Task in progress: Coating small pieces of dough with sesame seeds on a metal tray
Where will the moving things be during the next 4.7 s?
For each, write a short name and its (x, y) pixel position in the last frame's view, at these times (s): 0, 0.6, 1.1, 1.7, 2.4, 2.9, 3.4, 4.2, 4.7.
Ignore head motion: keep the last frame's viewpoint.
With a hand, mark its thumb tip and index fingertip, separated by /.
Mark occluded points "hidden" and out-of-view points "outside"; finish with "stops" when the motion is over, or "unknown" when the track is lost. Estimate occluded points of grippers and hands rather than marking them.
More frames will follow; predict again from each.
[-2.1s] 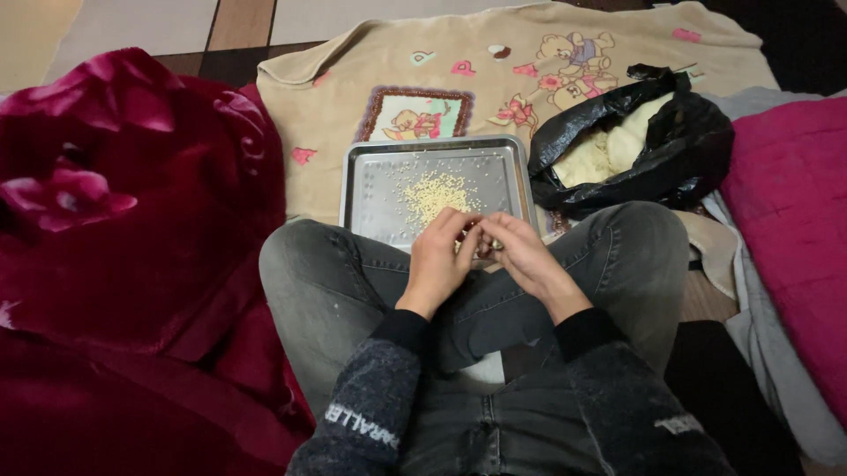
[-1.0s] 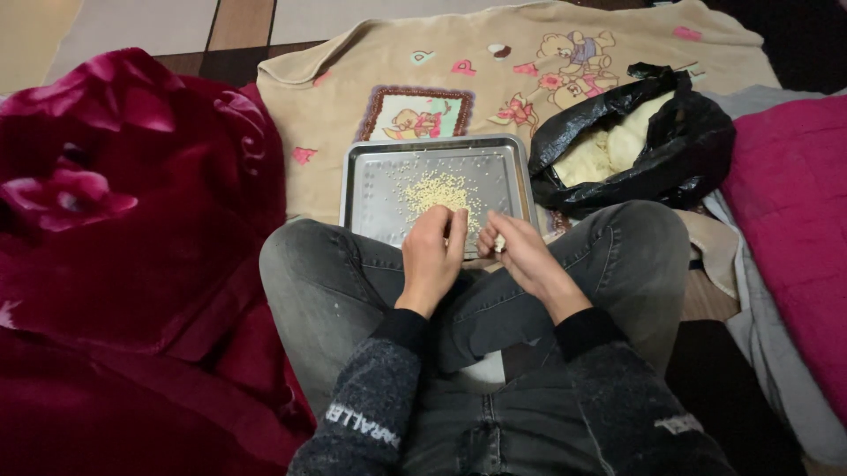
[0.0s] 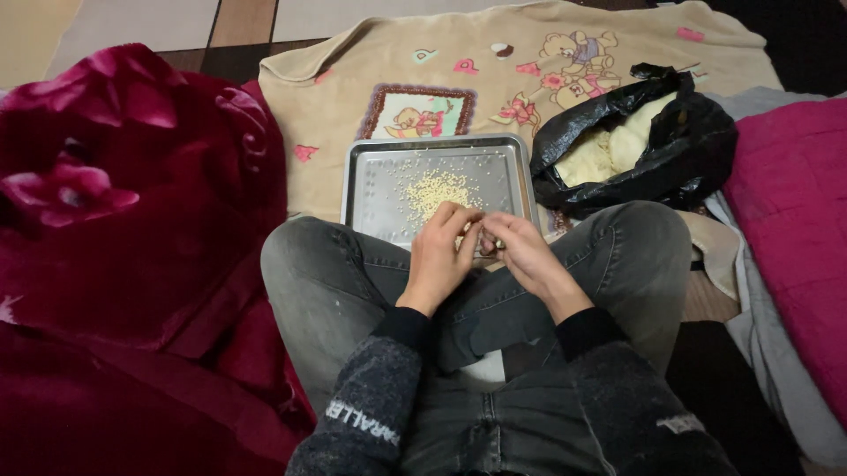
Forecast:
left hand: (480, 227)/(483, 215) (479, 222)/(476, 226) (486, 236)/(485, 231) (487, 238)/(483, 232) (466, 215)/(463, 217) (477, 222)/(475, 222) (478, 227)/(480, 223) (469, 217)/(468, 218) (476, 226)/(477, 222)
right hand: (480, 218)/(478, 224) (499, 203)/(477, 202) (502, 210)/(477, 205) (499, 211)/(476, 204) (495, 220)/(481, 207) (481, 214)/(474, 229) (480, 219)/(477, 224) stops

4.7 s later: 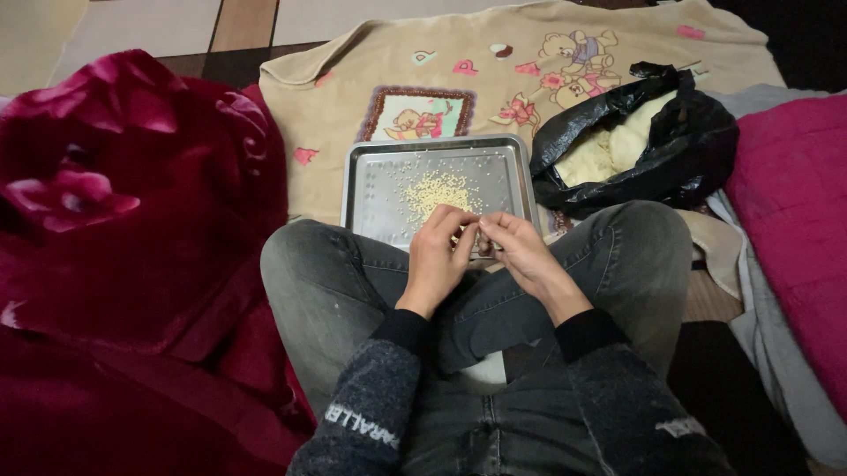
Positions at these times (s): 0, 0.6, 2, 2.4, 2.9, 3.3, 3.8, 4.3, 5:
small lump of pale dough: (495, 246) (498, 240) (493, 245) (493, 245) (493, 245) (496, 242) (500, 240) (504, 242) (499, 220)
left hand: (475, 226)/(477, 222) (468, 215)/(460, 226) (473, 226)/(476, 221) (474, 229)/(476, 223) (460, 222)/(461, 221) (455, 210)/(451, 220) (451, 208)/(450, 209) (443, 204)/(436, 233) (449, 266)/(450, 269)
right hand: (478, 222)/(478, 226) (489, 207)/(485, 226) (476, 221)/(472, 228) (477, 223)/(478, 228) (478, 223)/(478, 233) (482, 217)/(480, 228) (490, 210)/(488, 225) (497, 205)/(496, 229) (482, 193)/(485, 212)

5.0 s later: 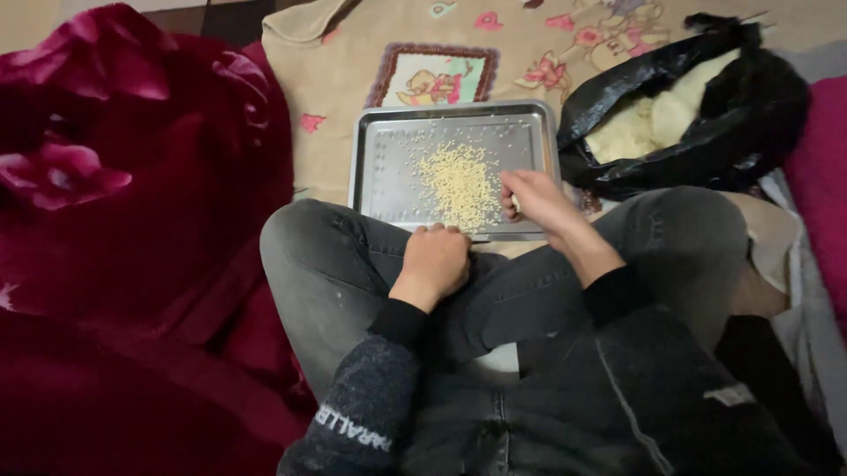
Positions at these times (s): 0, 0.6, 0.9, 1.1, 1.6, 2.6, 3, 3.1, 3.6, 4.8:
small lump of pale dough: (516, 204) hidden hidden hidden hidden hidden hidden hidden hidden (502, 187)
left hand: (459, 251)/(461, 253) (466, 264)/(466, 265) (474, 242)/(468, 247) (475, 239)/(471, 247) (467, 236)/(465, 242) (471, 240)/(465, 247) (470, 250)/(466, 253) (467, 243)/(464, 249) (465, 190)/(456, 207) (472, 178)/(465, 193)
right hand: (499, 173)/(501, 194) (483, 195)/(491, 184) (495, 243)/(501, 244) (498, 239)/(502, 243) (502, 242)/(503, 250) (486, 243)/(499, 247) (484, 251)/(488, 252) (485, 246)/(489, 248) (486, 194)/(502, 209) (481, 179)/(486, 194)

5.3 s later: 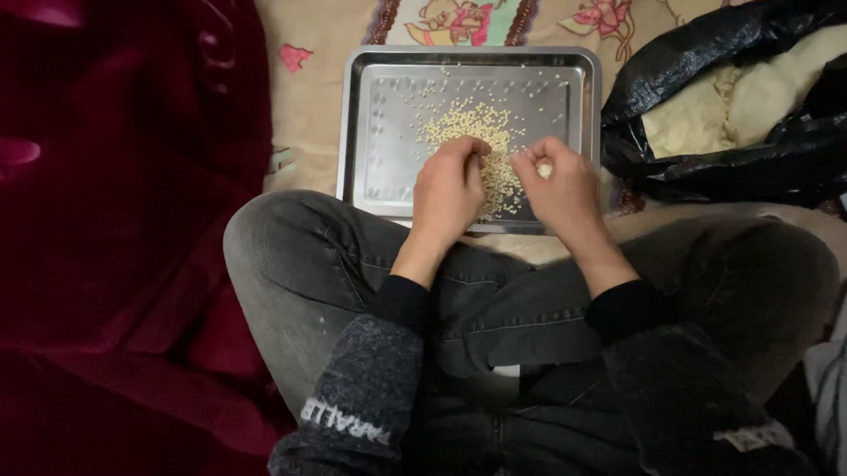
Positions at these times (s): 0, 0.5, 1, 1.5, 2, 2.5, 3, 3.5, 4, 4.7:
small lump of pale dough: (544, 169) (514, 180) (505, 170) (511, 203) (541, 197) (524, 209) (521, 213) (536, 205) stops
left hand: (475, 160)/(488, 154) (498, 175)/(503, 162) (498, 172)/(490, 172) (500, 197)/(496, 196) (488, 178)/(493, 178) (499, 193)/(501, 181) (498, 190)/(499, 182) (478, 175)/(482, 184) (492, 175)/(488, 195) (479, 182)/(464, 147)
right hand: (516, 159)/(524, 159) (524, 173)/(518, 145) (524, 148)/(508, 156) (501, 175)/(492, 172) (541, 172)/(527, 164) (506, 178)/(502, 183) (505, 173)/(500, 191) (523, 172)/(524, 192) (528, 168)/(524, 184) (529, 165)/(525, 189)

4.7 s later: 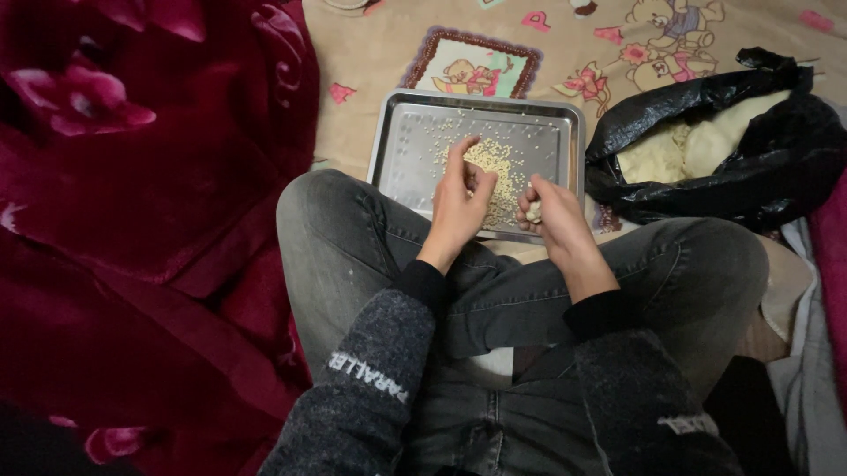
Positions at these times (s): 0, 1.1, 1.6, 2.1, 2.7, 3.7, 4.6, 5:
left hand: (491, 176)/(480, 149) (486, 167)/(488, 183) (494, 168)/(490, 193) (498, 177)/(507, 166) (505, 189)/(507, 186) (501, 178)/(498, 187) (509, 190)/(512, 182) (505, 189)/(504, 191)
right hand: (530, 176)/(526, 196) (535, 171)/(532, 188) (533, 173)/(524, 188) (516, 185)/(513, 191) (507, 187)/(508, 200) (534, 179)/(530, 187) (512, 187)/(509, 195) (509, 192)/(511, 202)

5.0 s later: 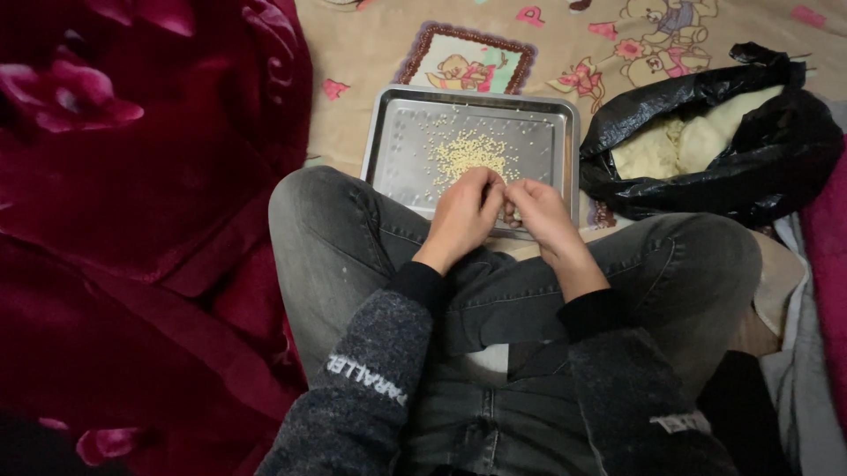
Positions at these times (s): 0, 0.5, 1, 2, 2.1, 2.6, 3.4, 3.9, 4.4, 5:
small lump of pale dough: (516, 214) (530, 206) (529, 207) (523, 195) (526, 191) (520, 193) (521, 205) (526, 213) stops
left hand: (501, 186)/(500, 188) (497, 176)/(494, 183) (494, 180)/(493, 161) (499, 175)/(494, 182) (494, 172)/(493, 186) (500, 181)/(497, 163) (485, 169)/(486, 172) (491, 172)/(494, 179) (505, 188)/(505, 180) (486, 166)/(484, 186)
right hand: (504, 188)/(506, 199) (524, 175)/(520, 186) (528, 173)/(525, 189) (526, 188)/(517, 172) (523, 190)/(519, 170) (526, 182)/(524, 166) (516, 176)/(503, 177) (519, 179)/(510, 186) (510, 179)/(506, 192) (530, 168)/(522, 197)

